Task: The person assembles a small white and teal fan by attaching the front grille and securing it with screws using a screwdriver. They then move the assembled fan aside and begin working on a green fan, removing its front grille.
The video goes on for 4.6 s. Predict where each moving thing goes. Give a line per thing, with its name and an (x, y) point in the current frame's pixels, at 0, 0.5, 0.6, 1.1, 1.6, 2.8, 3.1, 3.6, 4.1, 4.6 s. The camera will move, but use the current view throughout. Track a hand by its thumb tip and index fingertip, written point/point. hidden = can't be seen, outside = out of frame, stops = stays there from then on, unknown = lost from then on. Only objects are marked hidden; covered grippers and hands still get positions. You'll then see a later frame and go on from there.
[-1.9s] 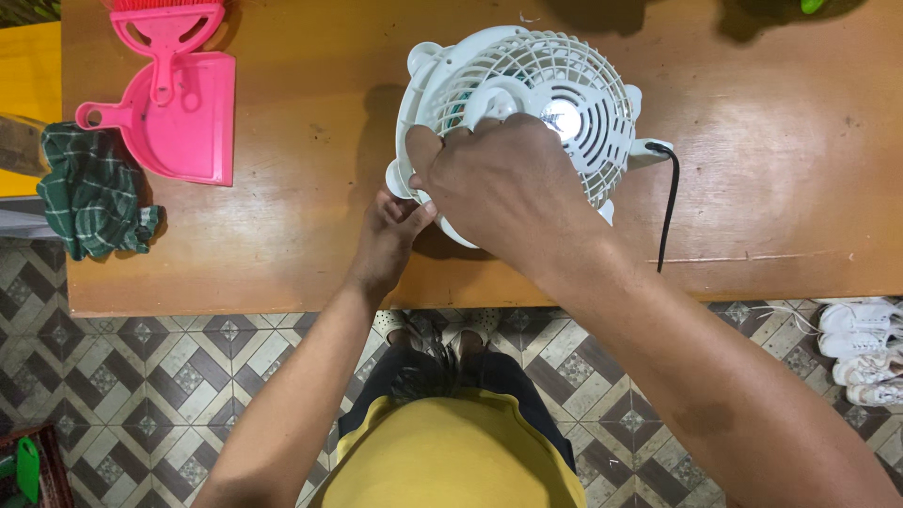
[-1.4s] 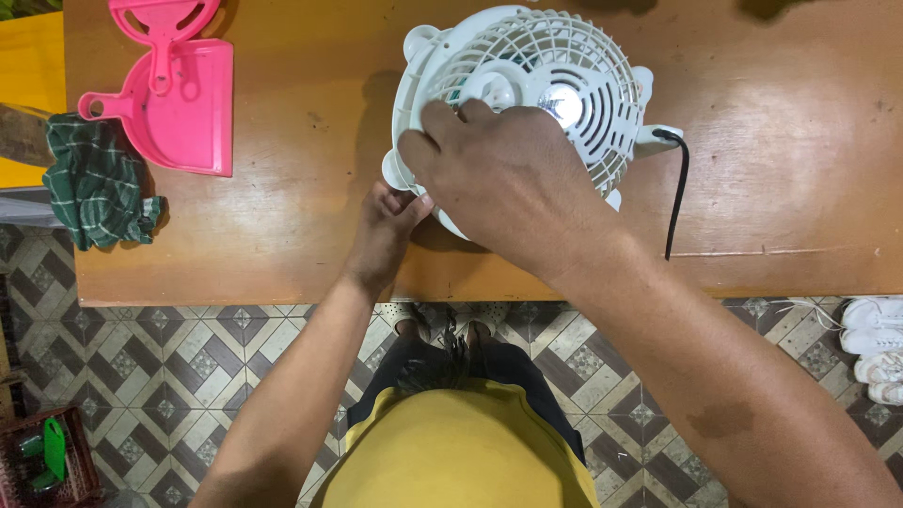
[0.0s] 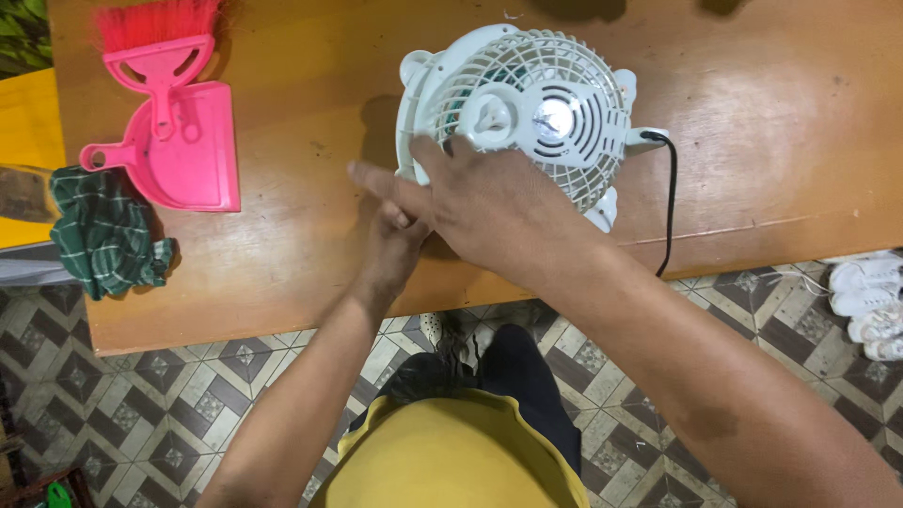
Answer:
white fan with teal blades: (515, 131) (520, 132) (525, 127) (534, 124) (528, 124) (528, 133) (511, 136) (506, 125) (532, 119) (539, 117)
left hand: (436, 209)/(438, 196) (427, 205)/(421, 181) (428, 203)/(418, 178) (444, 211)/(430, 182) (440, 218)/(437, 196) (439, 222)/(430, 198) (433, 212)/(427, 192) (439, 202)/(418, 176) (455, 207)/(420, 165) (380, 204)/(371, 184)
right hand: (431, 204)/(349, 164) (432, 205)/(342, 200) (425, 214)/(360, 211) (441, 217)/(353, 196) (421, 216)/(382, 195) (439, 217)/(412, 200) (436, 209)/(388, 177) (419, 205)/(374, 175) (386, 122)/(369, 104) (392, 121)/(382, 101)

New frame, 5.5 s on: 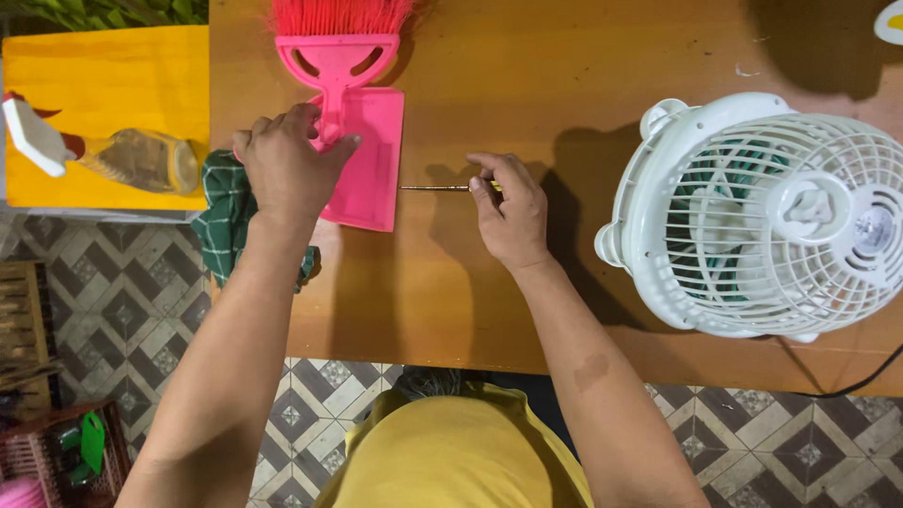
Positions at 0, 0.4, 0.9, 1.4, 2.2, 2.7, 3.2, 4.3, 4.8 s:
white fan with teal blades: (762, 216) (762, 216) (762, 216) (762, 216) (762, 216) (688, 207) (703, 210) (703, 209) (709, 230)
screwdriver with yellow and black handle: (463, 188) (476, 172) (486, 170) (512, 178) (692, 232) (725, 165) (718, 156) (852, 63) hidden
pink hand brush with red bristles: (337, 56) (334, 13) (356, 23) stops
left hand: (350, 146)/(318, 116) (307, 81)/(302, 55) (341, 140)/(345, 127) (357, 124)/(356, 121) (582, 110)/(587, 110) (612, 173)/(609, 134) (640, 198)/(624, 150) (617, 193)/(620, 151) (628, 202)/(620, 161)
right hand: (474, 181)/(472, 159) (498, 168)/(499, 144) (506, 166)/(505, 142) (514, 170)/(510, 148) (633, 121)/(650, 100) (698, 116)/(697, 104) (689, 121)/(701, 107) (864, 47)/(897, 30) (788, 141)/(781, 106)

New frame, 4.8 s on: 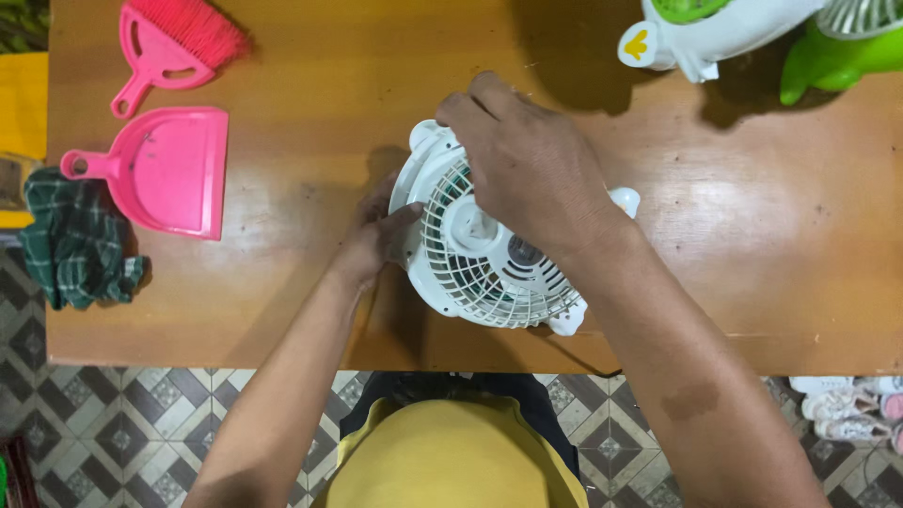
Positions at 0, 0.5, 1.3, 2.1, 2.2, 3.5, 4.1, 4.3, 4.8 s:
white fan with teal blades: (501, 229) (502, 226) (499, 222) (498, 222) (499, 222) (504, 213) (514, 207) (507, 204) (496, 212)
right hand: (478, 147)/(453, 117) (463, 143)/(437, 115) (438, 126)/(365, 59) (452, 128)/(361, 63) (448, 127)/(363, 66) (447, 130)/(398, 113) (456, 127)/(420, 111) (448, 126)/(425, 111) (428, 130)/(413, 105)

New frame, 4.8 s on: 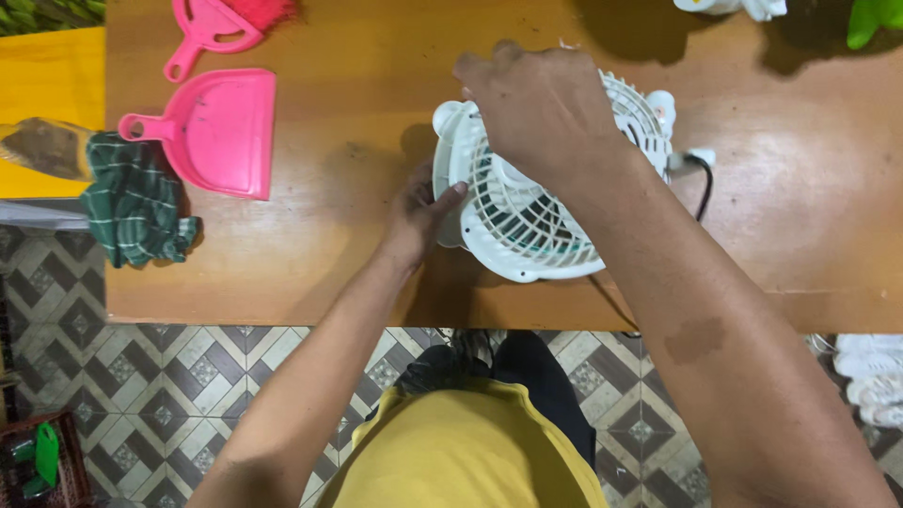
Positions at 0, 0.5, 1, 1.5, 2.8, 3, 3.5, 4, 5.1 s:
white fan with teal blades: (543, 183) (541, 188) (565, 185) (561, 185) (551, 175) stops
screwdriver with yellow and black handle: hidden hidden hidden hidden (351, 152) (303, 162) (320, 151) (329, 137) (425, 304)
left hand: (464, 185)/(461, 159) (463, 188)/(454, 154) (470, 186)/(454, 152) (473, 191)/(458, 156) (372, 213)/(356, 187) (285, 207)/(276, 192) (189, 134)/(190, 125) (202, 118)/(198, 122) (406, 240)/(420, 240)
right hand: (483, 99)/(470, 74) (504, 110)/(474, 85) (514, 115)/(485, 90) (502, 102)/(474, 73) (366, 140)/(347, 121) (320, 157)/(303, 135) (336, 151)/(324, 141) (347, 142)/(331, 118) (435, 263)/(432, 236)

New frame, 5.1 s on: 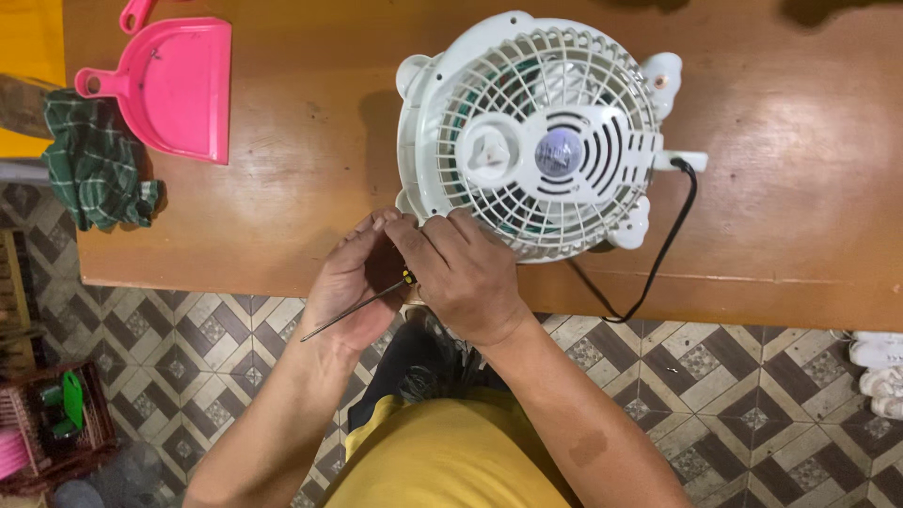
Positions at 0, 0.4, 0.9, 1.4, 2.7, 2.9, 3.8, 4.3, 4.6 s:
screwdriver with yellow and black handle: (387, 291) (507, 311) (501, 293) (510, 299) hidden hidden hidden hidden hidden
left hand: (373, 221)/(389, 221) (417, 211)/(402, 176) (446, 204)/(445, 166) (446, 204)/(444, 165) (471, 205)/(471, 178) (472, 206)/(473, 182) (469, 205)/(467, 177) (472, 211)/(473, 178) (467, 202)/(473, 176)
right hand: (399, 245)/(392, 215) (515, 259)/(515, 251) (528, 263)/(521, 254) (537, 270)/(518, 255) (532, 276)/(542, 276) (531, 272)/(538, 273) (505, 253)/(469, 213) (503, 256)/(429, 218) (505, 249)/(436, 213)

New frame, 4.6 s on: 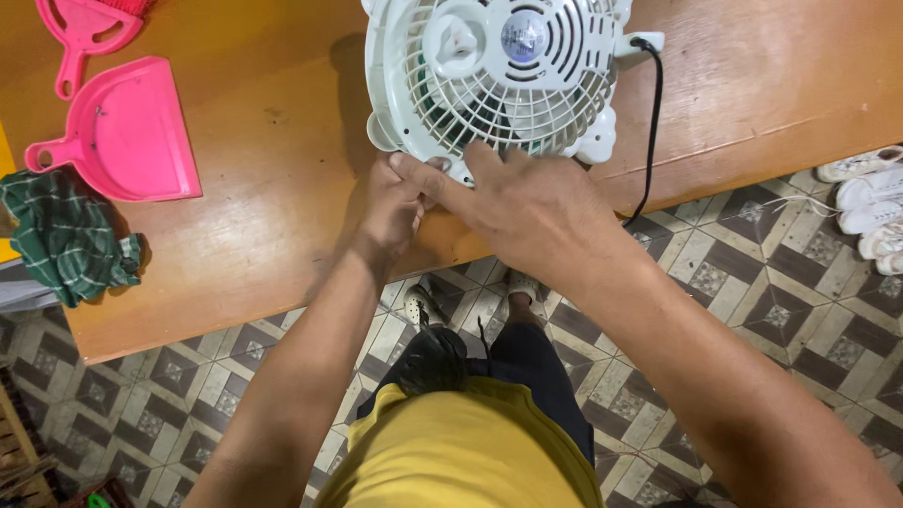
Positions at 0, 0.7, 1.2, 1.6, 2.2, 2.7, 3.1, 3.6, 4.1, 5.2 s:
white fan with teal blades: (494, 59) (517, 52) (535, 46) (513, 46) (527, 38) (486, 52) (474, 41) (474, 41) (474, 41) (479, 79)
screwdriver with yellow and black handle: hidden hidden hidden hidden hidden hidden (225, 156) (249, 135) (244, 129) (587, 203)
left hand: (434, 159)/(435, 134) (440, 164)/(446, 142) (448, 171)/(443, 141) (438, 163)/(432, 136) (440, 160)/(441, 139) (408, 162)/(401, 140) (150, 180)/(150, 169) (78, 120)/(77, 128) (86, 108)/(85, 115) (512, 151)/(514, 77)
right hand: (481, 184)/(403, 159) (480, 199)/(420, 179) (497, 188)/(416, 176) (473, 180)/(429, 145) (479, 188)/(434, 140) (436, 194)/(391, 164) (244, 157)/(222, 134) (264, 133)/(254, 116) (258, 124)/(245, 106) (595, 194)/(597, 168)

